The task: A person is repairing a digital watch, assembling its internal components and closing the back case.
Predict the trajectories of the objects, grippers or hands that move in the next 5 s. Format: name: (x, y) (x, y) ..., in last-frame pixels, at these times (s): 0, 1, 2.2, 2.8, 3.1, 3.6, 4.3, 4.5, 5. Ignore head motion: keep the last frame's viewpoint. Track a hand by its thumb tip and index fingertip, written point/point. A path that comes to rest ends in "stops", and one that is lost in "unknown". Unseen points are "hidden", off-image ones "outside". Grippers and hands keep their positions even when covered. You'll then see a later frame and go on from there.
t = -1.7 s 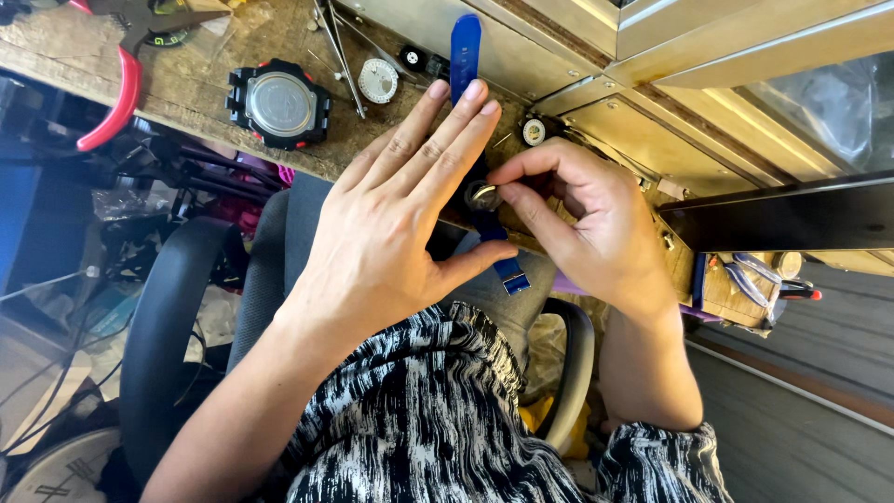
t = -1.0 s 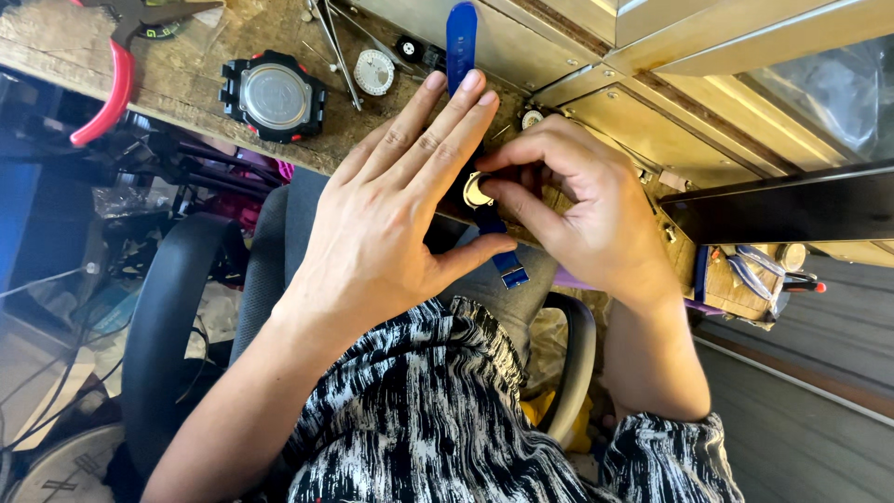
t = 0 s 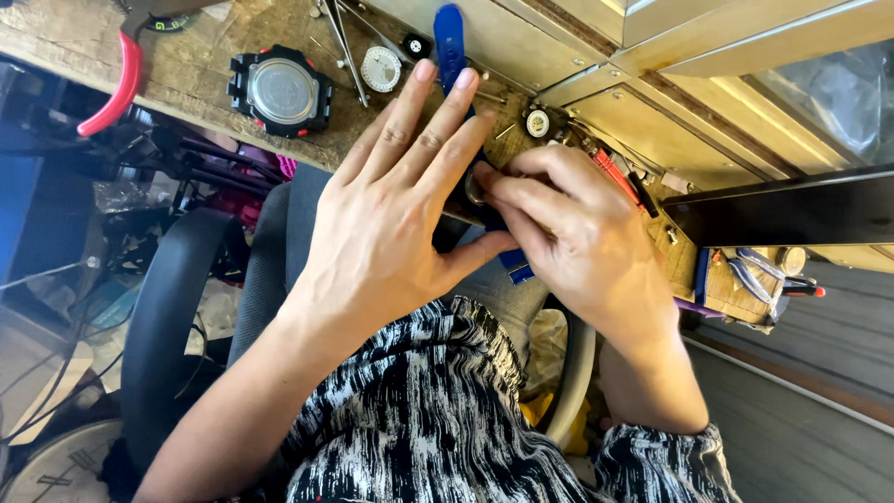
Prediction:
blue translucent wristwatch: (478, 186) (471, 182) (517, 280) (543, 288) (542, 289) (554, 287) (554, 293) stops
round metal watch case back: (478, 186) (478, 190) (516, 289) (548, 293) (549, 295) (558, 296) (549, 299) (550, 298) (548, 307)
left hand: (517, 232)/(492, 110) (479, 217)/(473, 101) (493, 301)/(510, 262) (518, 314)/(528, 258) (521, 314)/(530, 279) (534, 304)/(541, 259) (529, 315)/(542, 287) (529, 304)/(534, 322) (536, 326)/(540, 284)
right hand: (492, 197)/(486, 180) (475, 197)/(476, 170) (497, 305)/(532, 274) (532, 305)/(572, 288) (544, 301)/(571, 285) (545, 305)/(580, 282) (532, 307)/(574, 300) (534, 315)/(574, 306) (539, 324)/(581, 300)

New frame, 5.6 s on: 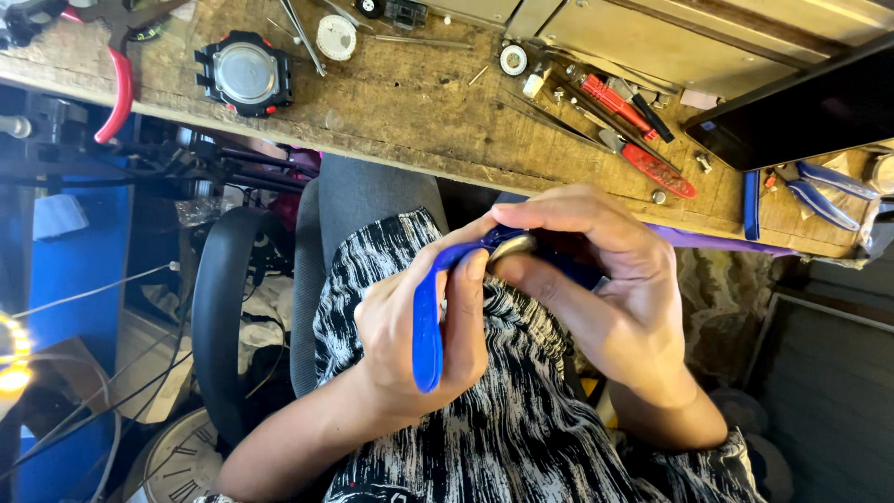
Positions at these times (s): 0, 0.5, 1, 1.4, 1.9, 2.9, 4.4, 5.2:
blue translucent wristwatch: (506, 239) (528, 231) (529, 224) (519, 236) (553, 226) (535, 235) (481, 191) (487, 196)
round metal watch case back: (513, 247) (534, 237) (528, 241) (524, 244) (527, 243) (534, 240) (483, 196) (493, 198)
left hand: (473, 257)/(483, 229) (508, 265)/(514, 207) (509, 258)/(516, 199) (492, 250)/(502, 207) (515, 243)/(555, 192) (540, 203)/(524, 249) (444, 171)/(503, 121) (467, 201)/(492, 98)
right hand: (502, 267)/(506, 215) (527, 259)/(545, 218) (539, 235)/(535, 209) (528, 246)/(528, 219) (520, 255)/(505, 197) (543, 214)/(529, 271) (480, 220)/(513, 204) (491, 216)/(517, 169)

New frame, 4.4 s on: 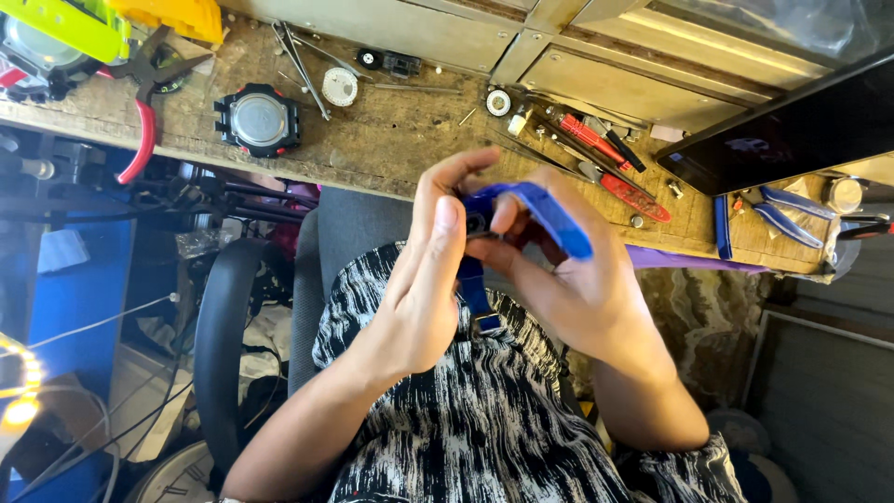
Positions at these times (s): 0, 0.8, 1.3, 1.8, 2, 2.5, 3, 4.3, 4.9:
blue translucent wristwatch: (475, 221) (481, 225) (491, 242) (494, 243) (493, 243) (495, 242) (493, 244) (483, 250) (484, 252)
round metal watch case back: (476, 225) (486, 226) (499, 244) (532, 256) (583, 245) (557, 244) (550, 243) (498, 258) (491, 258)
left hand: (443, 205)/(493, 159) (463, 230)/(482, 139) (478, 260)/(494, 146) (478, 267)/(501, 152) (478, 275)/(507, 155) (486, 262)/(512, 150) (485, 253)/(509, 151) (465, 293)/(503, 155) (466, 297)/(504, 157)
right hand: (475, 247)/(504, 232) (485, 243)/(506, 201) (523, 237)/(526, 225) (561, 255)/(563, 247) (625, 240)/(618, 228) (603, 237)/(596, 223) (599, 235)/(596, 216) (524, 250)/(524, 239) (513, 247)/(516, 240)

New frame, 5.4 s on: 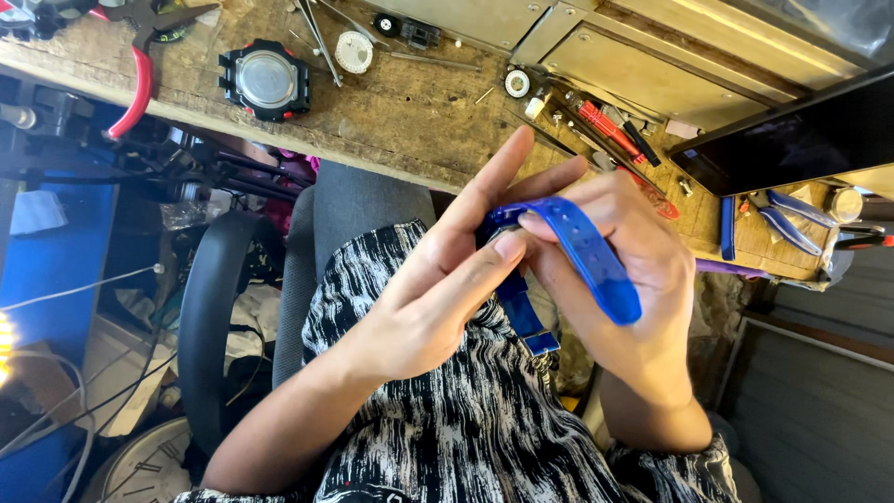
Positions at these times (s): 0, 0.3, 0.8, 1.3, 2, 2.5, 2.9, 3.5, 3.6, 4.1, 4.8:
blue translucent wristwatch: (503, 235) (514, 240) (522, 251) (509, 243) (519, 226) (516, 233) (514, 240) (509, 239) (515, 239) stops
round metal watch case back: (506, 235) (519, 237) (532, 254) (514, 246) (526, 229) (526, 237) (522, 244) stops
left hand: (511, 238)/(527, 136) (518, 248)/(531, 141) (533, 270)/(528, 147) (528, 255)/(520, 125) (518, 210)/(556, 236) (524, 235)/(528, 235) (522, 245)/(537, 235) (522, 253)/(535, 241) (529, 255)/(542, 251) (544, 247)/(545, 253) (551, 255)/(562, 253)
right hand: (530, 235)/(530, 232) (542, 241)/(545, 237) (545, 233)/(530, 219) (524, 240)/(517, 210) (528, 204)/(525, 181) (538, 200)/(530, 197) (534, 215)/(526, 204) (527, 219)/(530, 206) (532, 221)/(535, 205) (530, 220)/(542, 218) (537, 230)/(536, 216)

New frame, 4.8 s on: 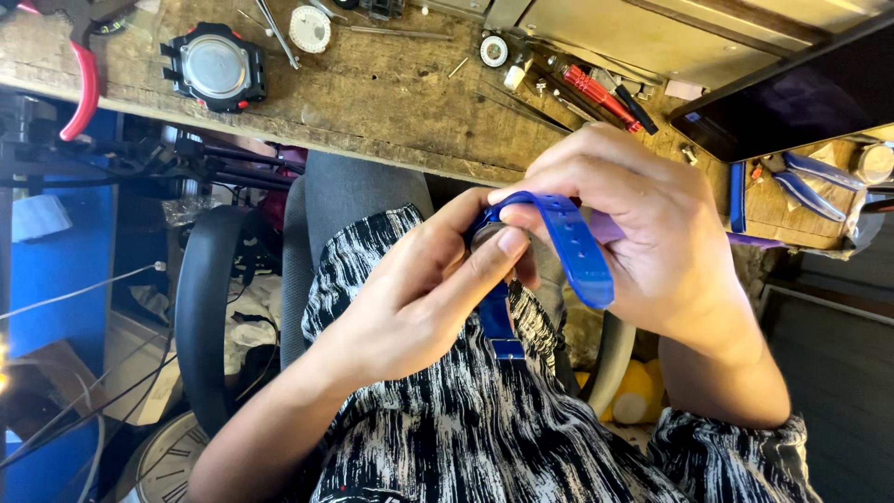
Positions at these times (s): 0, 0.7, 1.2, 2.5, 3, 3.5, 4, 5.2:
blue translucent wristwatch: (489, 232) (501, 241) (477, 222) (492, 217) (494, 217) (497, 216) (505, 220) (518, 223)
round metal watch case back: (489, 236) (507, 244) hidden hidden (517, 220) (510, 217) (516, 224) (526, 224)
left hand: (524, 247)/(542, 242) (523, 250)/(542, 271) (438, 189)/(493, 176) (459, 202)/(500, 188) (467, 209)/(516, 184) (469, 208)/(513, 178) (473, 215)/(507, 186) (525, 257)/(534, 202)
right hand: (508, 220)/(509, 203) (509, 220)/(517, 200) (491, 223)/(533, 186) (547, 228)/(541, 202) (552, 204)/(543, 189) (544, 203)/(541, 194) (534, 228)/(550, 217) (549, 214)/(575, 204)

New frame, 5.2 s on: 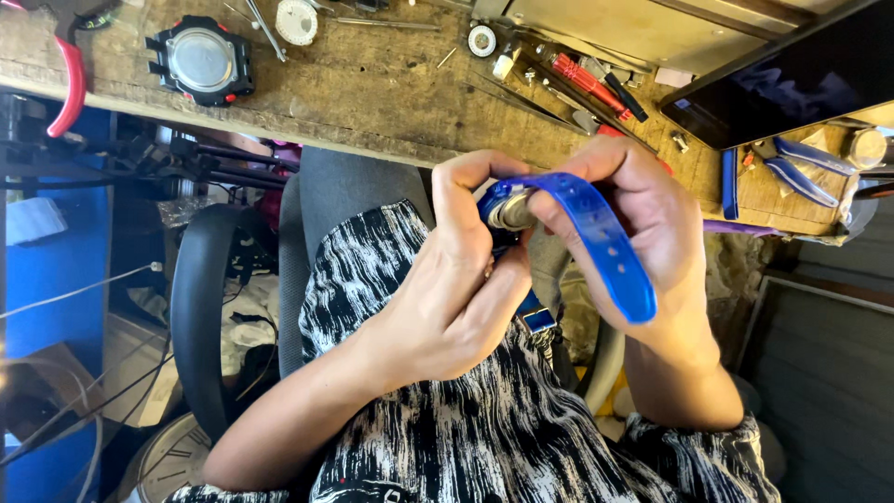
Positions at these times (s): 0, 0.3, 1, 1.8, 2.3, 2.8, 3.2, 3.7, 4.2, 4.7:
blue translucent wristwatch: (507, 210) (512, 217) (523, 224) (517, 213) (512, 209) (516, 213) (512, 209) (504, 198) (501, 199) (389, 95)
round metal watch case back: (515, 211) (519, 220) (528, 227) (523, 216) (519, 212) (523, 216) (519, 212) (515, 201) (527, 201) hidden
left hand: (513, 243)/(521, 187) (524, 250)/(523, 190) (508, 231)/(525, 122) (508, 234)/(512, 117) (493, 223)/(505, 114) (491, 224)/(526, 139) (496, 215)/(529, 130) (491, 204)/(526, 137) (487, 209)/(514, 123) (400, 110)/(382, 21)
right hand: (538, 200)/(564, 190) (539, 215)/(572, 209) (583, 218)/(569, 206) (551, 211)/(558, 193) (555, 207)/(555, 190) (540, 225)/(562, 200) (537, 224)/(550, 211) (524, 207)/(541, 180) (547, 197)/(554, 187) (547, 108)/(547, 98)

